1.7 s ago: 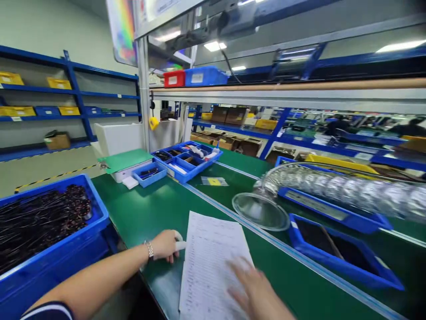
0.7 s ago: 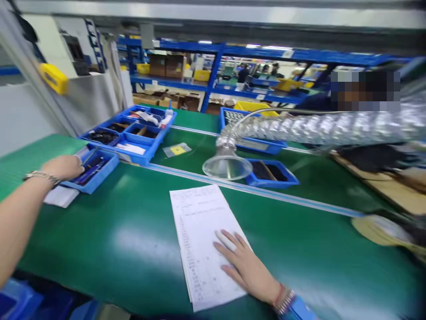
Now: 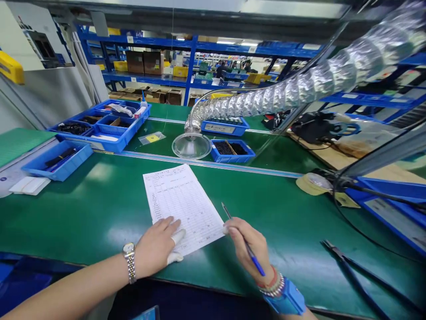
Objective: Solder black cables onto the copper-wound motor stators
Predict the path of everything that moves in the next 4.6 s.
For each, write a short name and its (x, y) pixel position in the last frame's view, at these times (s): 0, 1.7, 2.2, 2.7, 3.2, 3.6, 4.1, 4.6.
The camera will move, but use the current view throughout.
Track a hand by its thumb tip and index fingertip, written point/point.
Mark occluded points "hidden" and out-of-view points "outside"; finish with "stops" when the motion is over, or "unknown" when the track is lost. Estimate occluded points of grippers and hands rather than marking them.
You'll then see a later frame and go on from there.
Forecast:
printed paper form sheets: (181, 207) (189, 218) stops
pen with blue cap: (244, 240) (209, 217) (213, 231) (212, 216) (206, 223) (206, 226) (211, 216) (203, 204)
rubber-banded stack of white slips: (30, 185) hidden (160, 200) (185, 198) (187, 200) (181, 195) (157, 179) (169, 189)
single white paper slip: hidden hidden hidden hidden hidden (197, 202) (187, 203) (188, 209)
right hand: (230, 228)/(224, 230) (194, 206)/(194, 201) (197, 216)/(193, 208) (195, 206)/(191, 201) (198, 207)/(192, 204) (202, 210)/(194, 205) (202, 201)/(199, 203) (195, 198)/(196, 193)

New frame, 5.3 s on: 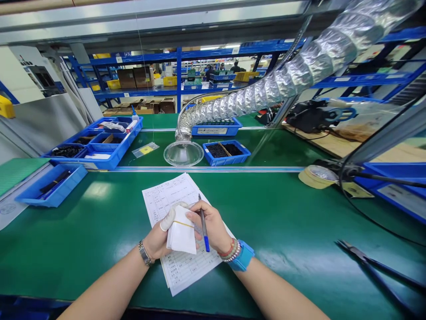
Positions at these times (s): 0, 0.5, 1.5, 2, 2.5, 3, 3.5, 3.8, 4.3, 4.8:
pen with blue cap: (204, 223) (209, 221) (190, 234) (207, 225) (202, 231) (191, 235) (199, 233) (197, 227) (204, 223) (186, 239)
rubber-banded stack of white slips: (182, 229) (184, 228) (175, 214) (177, 204) (169, 211) (178, 227) (175, 228) (177, 229) (177, 225) (170, 212)
left hand: (178, 210)/(189, 204) (178, 214)/(191, 209) (175, 204)/(180, 204) (163, 200)/(163, 185) (159, 213)/(161, 184) (180, 216)/(186, 205) (176, 211)/(182, 198) (175, 209)/(186, 202) (172, 205)/(180, 204) (169, 201)/(169, 200)
right hand: (187, 213)/(192, 216) (190, 209)/(194, 215) (182, 223)/(177, 214) (187, 212)/(187, 208) (186, 219)/(187, 215) (174, 250)/(184, 229) (181, 240)/(188, 221) (182, 221)/(183, 213) (186, 220)/(188, 204) (176, 232)/(176, 219)

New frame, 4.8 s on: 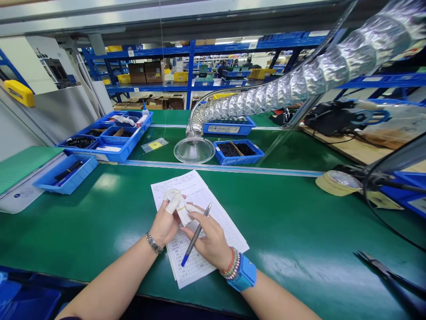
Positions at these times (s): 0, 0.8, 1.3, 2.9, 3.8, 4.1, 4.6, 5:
pen with blue cap: (196, 235) (195, 227) (215, 217) (221, 227) (229, 209) (212, 195) (219, 185) (204, 196)
single white paper slip: (189, 223) (189, 223) (189, 223) (189, 223) (189, 207) (185, 206) (182, 203) (182, 203)
left hand: (180, 196)/(179, 195) (175, 196)/(178, 191) (180, 206)/(176, 182) (60, 180)/(49, 175) (202, 248)/(198, 238) (202, 241)/(196, 227) (200, 237)/(195, 222) (198, 242)/(196, 228)
right hand: (186, 227)/(187, 215) (199, 216)/(190, 208) (202, 209)/(210, 207) (206, 206)/(207, 214) (220, 197)/(206, 197) (190, 195)/(190, 203) (189, 189)/(197, 193) (182, 198)/(189, 202)

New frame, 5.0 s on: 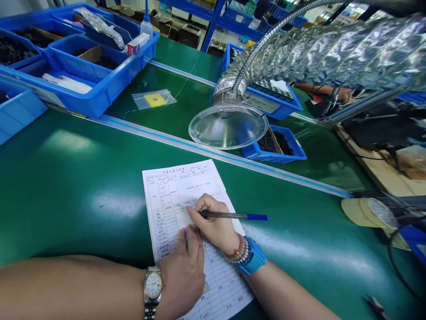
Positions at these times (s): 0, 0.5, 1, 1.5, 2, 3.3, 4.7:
left hand: (200, 268)/(196, 243) (202, 270)/(197, 239) (200, 267)/(199, 237) (200, 266)/(198, 236) (203, 268)/(199, 240) (201, 264)/(196, 241) (206, 278)/(193, 251)
right hand: (189, 206)/(198, 215) (189, 207)/(199, 220) (189, 207)/(200, 219) (192, 205)/(202, 219) (192, 206)/(202, 219) (196, 204)/(207, 217) (197, 204)/(207, 218)

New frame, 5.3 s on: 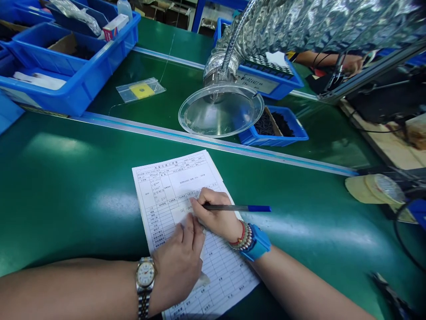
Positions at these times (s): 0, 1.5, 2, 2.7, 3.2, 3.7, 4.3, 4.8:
pen with blue cap: (231, 208) (233, 209) (234, 208) (237, 207) (261, 225) (235, 220) stops
left hand: (202, 263)/(188, 249) (204, 272)/(191, 246) (205, 272)/(190, 247) (206, 274)/(193, 247) (203, 265)/(193, 244) (207, 268)/(199, 240) stops
right hand: (194, 199)/(206, 212) (196, 198)/(209, 212) (197, 198)/(210, 211) (199, 198)/(212, 212) (205, 207)/(212, 212) (193, 209)/(200, 213) (194, 209)/(208, 223) (194, 209)/(207, 224)

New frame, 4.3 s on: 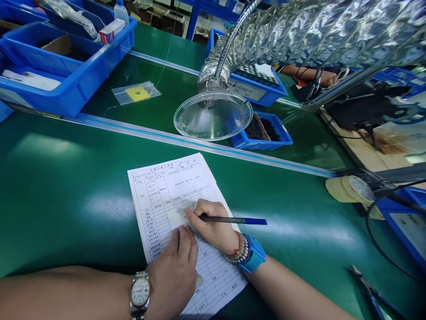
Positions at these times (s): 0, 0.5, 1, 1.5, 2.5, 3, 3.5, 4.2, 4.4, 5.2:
pen with blue cap: (227, 220) (226, 221) (230, 219) (231, 217) (249, 226) (247, 225) (243, 225) (246, 227) (248, 225) (254, 220)
left hand: (200, 267)/(193, 242) (201, 269)/(193, 243) (199, 266)/(191, 244) (200, 271)/(191, 246) (197, 265)/(190, 247) (199, 274)/(181, 256) stops
right hand: (188, 210)/(202, 223) (188, 210)/(201, 224) (192, 208)/(204, 221) (192, 208)/(205, 222) (204, 215)/(214, 221) (204, 213)/(219, 228) (205, 213)/(219, 227) (208, 212)/(221, 228) (208, 214)/(223, 229) (210, 208)/(221, 220)

